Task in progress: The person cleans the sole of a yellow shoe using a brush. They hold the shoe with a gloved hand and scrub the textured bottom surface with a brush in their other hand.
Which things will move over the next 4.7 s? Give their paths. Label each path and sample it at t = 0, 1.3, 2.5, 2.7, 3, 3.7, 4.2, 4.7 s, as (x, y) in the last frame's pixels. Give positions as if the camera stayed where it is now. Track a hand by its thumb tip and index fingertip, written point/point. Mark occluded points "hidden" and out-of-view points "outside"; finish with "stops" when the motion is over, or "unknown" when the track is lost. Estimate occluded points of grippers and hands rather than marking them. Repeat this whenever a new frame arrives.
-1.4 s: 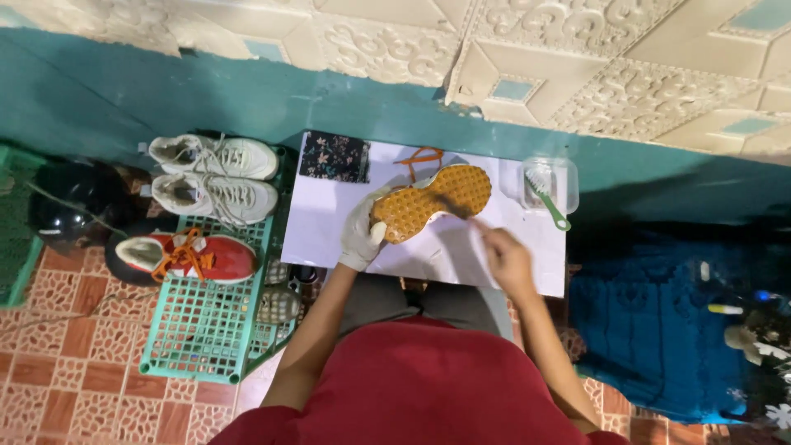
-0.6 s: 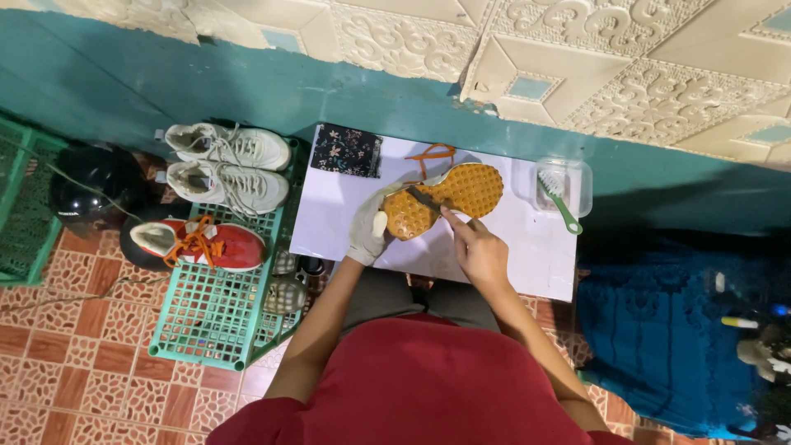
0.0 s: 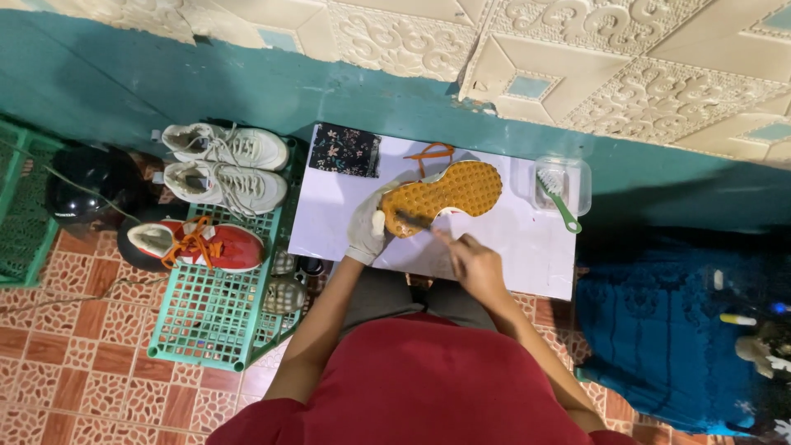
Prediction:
black brush with red-accented handle: (428, 227) (458, 234) (414, 230) (406, 210) (413, 244) (399, 223) (409, 221) (410, 249)
left hand: (387, 206)/(395, 186) (391, 217)/(399, 187) (392, 207)/(403, 186) (387, 212)/(392, 199) (400, 206)/(401, 191) (397, 208)/(404, 187) (399, 207)/(403, 186) (383, 228)/(402, 186)
right hand: (449, 252)/(441, 244) (481, 254)/(467, 243) (444, 244)/(427, 236) (433, 226)/(415, 217) (438, 263)/(417, 250) (427, 245)/(408, 230) (434, 243)/(416, 225) (433, 270)/(419, 262)

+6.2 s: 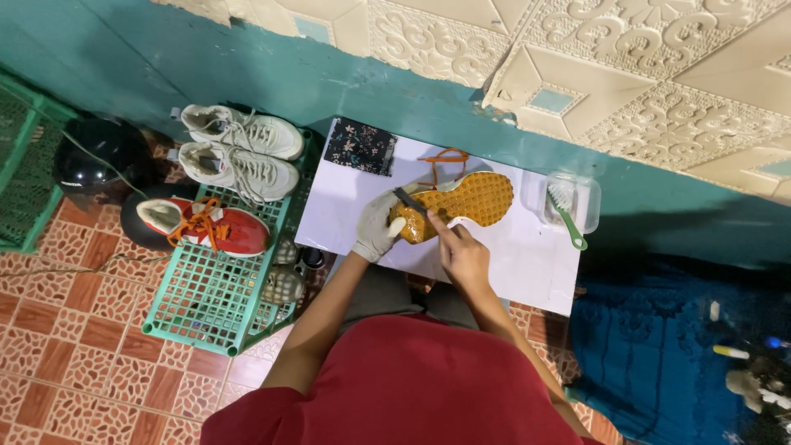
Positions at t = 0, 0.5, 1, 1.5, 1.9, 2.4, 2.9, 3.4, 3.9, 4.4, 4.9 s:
black brush with red-accented handle: (421, 210) (419, 216) (409, 215) (436, 235) (449, 226) (488, 226) (483, 234) (516, 215) (477, 215) (496, 220) (489, 218)
right hand: (446, 233)/(431, 216) (440, 241)/(426, 223) (432, 236)/(416, 220) (453, 259)/(441, 243) (460, 250)/(455, 233) (498, 254)/(493, 231) (493, 262)/(489, 239) (515, 237)/(520, 218) (483, 242)/(479, 220) (500, 240)/(498, 233) (500, 237)/(499, 237)

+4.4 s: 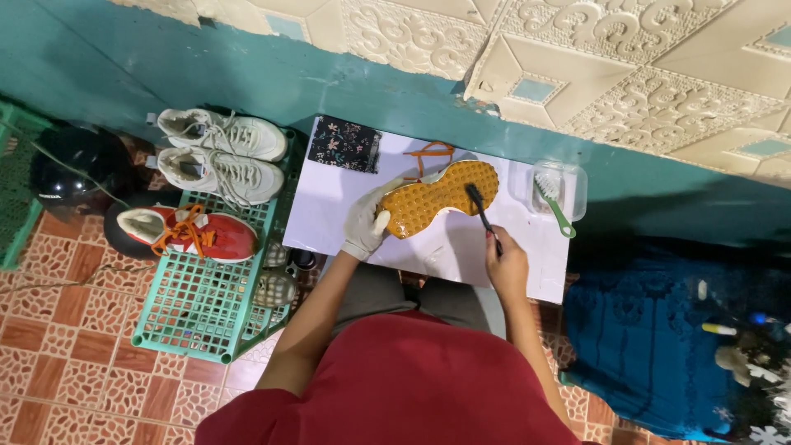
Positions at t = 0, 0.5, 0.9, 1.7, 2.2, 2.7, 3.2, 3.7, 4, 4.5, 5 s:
black brush with red-accented handle: (483, 215) (477, 212) (435, 227) (501, 192) (503, 191) (501, 197) (489, 195) (495, 199) (510, 205) (511, 214) (510, 220)
right hand: (489, 235)/(486, 228) (488, 231)/(487, 231) (445, 244)/(441, 245) (509, 209)/(500, 220) (512, 209)/(501, 220) (509, 214)/(504, 223) (497, 210)/(494, 206) (500, 216)/(500, 210) (513, 220)/(514, 214) (518, 232)/(517, 226) (519, 237)/(516, 232)

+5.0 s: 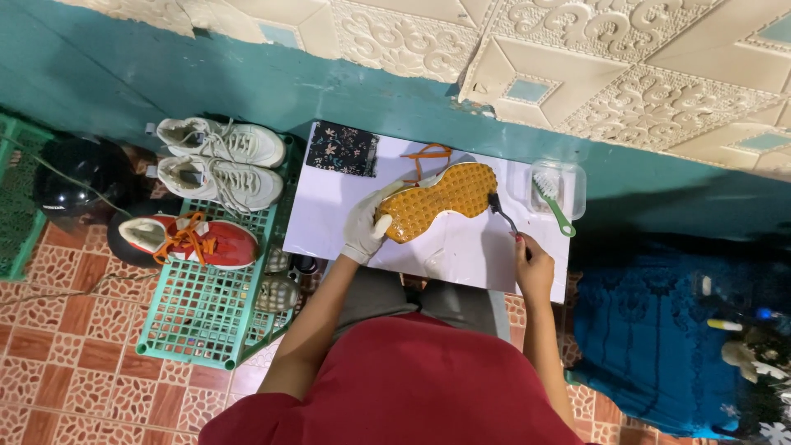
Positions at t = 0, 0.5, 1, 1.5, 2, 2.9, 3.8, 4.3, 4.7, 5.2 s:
black brush with red-accented handle: (509, 221) (505, 224) (499, 222) (490, 222) (493, 216) (503, 206) (474, 210) (495, 196) (509, 195) (446, 208)
left hand: (393, 216)/(400, 184) (385, 192)/(392, 178) (388, 191)/(393, 179) (392, 215)/(401, 183) stops
right hand: (518, 238)/(515, 233) (516, 237)/(510, 231) (510, 238)/(501, 233) (502, 239)/(493, 239) (503, 233)/(492, 235) (510, 226)/(503, 227) (483, 224)/(481, 222) (498, 211)/(498, 211) (514, 209)/(514, 210) (455, 228)/(455, 225)

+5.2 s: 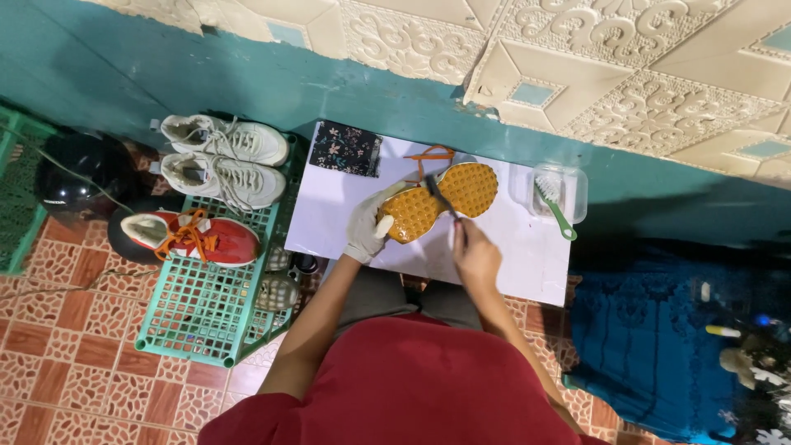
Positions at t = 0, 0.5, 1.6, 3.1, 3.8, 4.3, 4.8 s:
black brush with red-accented handle: (449, 208) (467, 221) (463, 227) (443, 239) (439, 234) (438, 233) (440, 242)
right hand: (457, 228)/(457, 225) (478, 239)/(477, 234) (473, 240)/(467, 239) (454, 251)/(451, 256) (451, 250)/(455, 248) (450, 248)/(455, 252) (451, 252)/(447, 260)

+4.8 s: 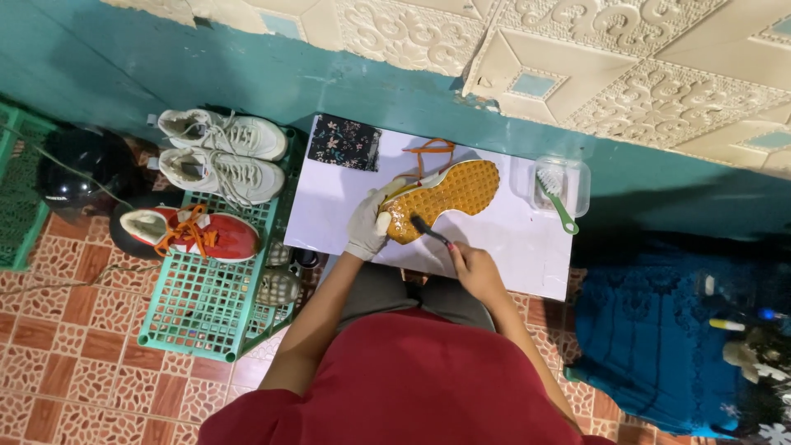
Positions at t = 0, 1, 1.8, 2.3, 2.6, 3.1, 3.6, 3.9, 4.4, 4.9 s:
black brush with red-accented handle: (440, 237) (455, 223) (478, 212) (464, 212) (467, 213) (471, 206) (483, 192) (463, 201) (471, 196) (464, 210)
right hand: (451, 247)/(448, 255) (465, 240)/(462, 246) (483, 227)/(481, 236) (471, 232)/(475, 238) (474, 227)/(471, 235) (476, 222)/(477, 230) (489, 208)/(489, 219) (472, 214)/(471, 223) (478, 208)/(476, 218) (473, 224)/(473, 232)

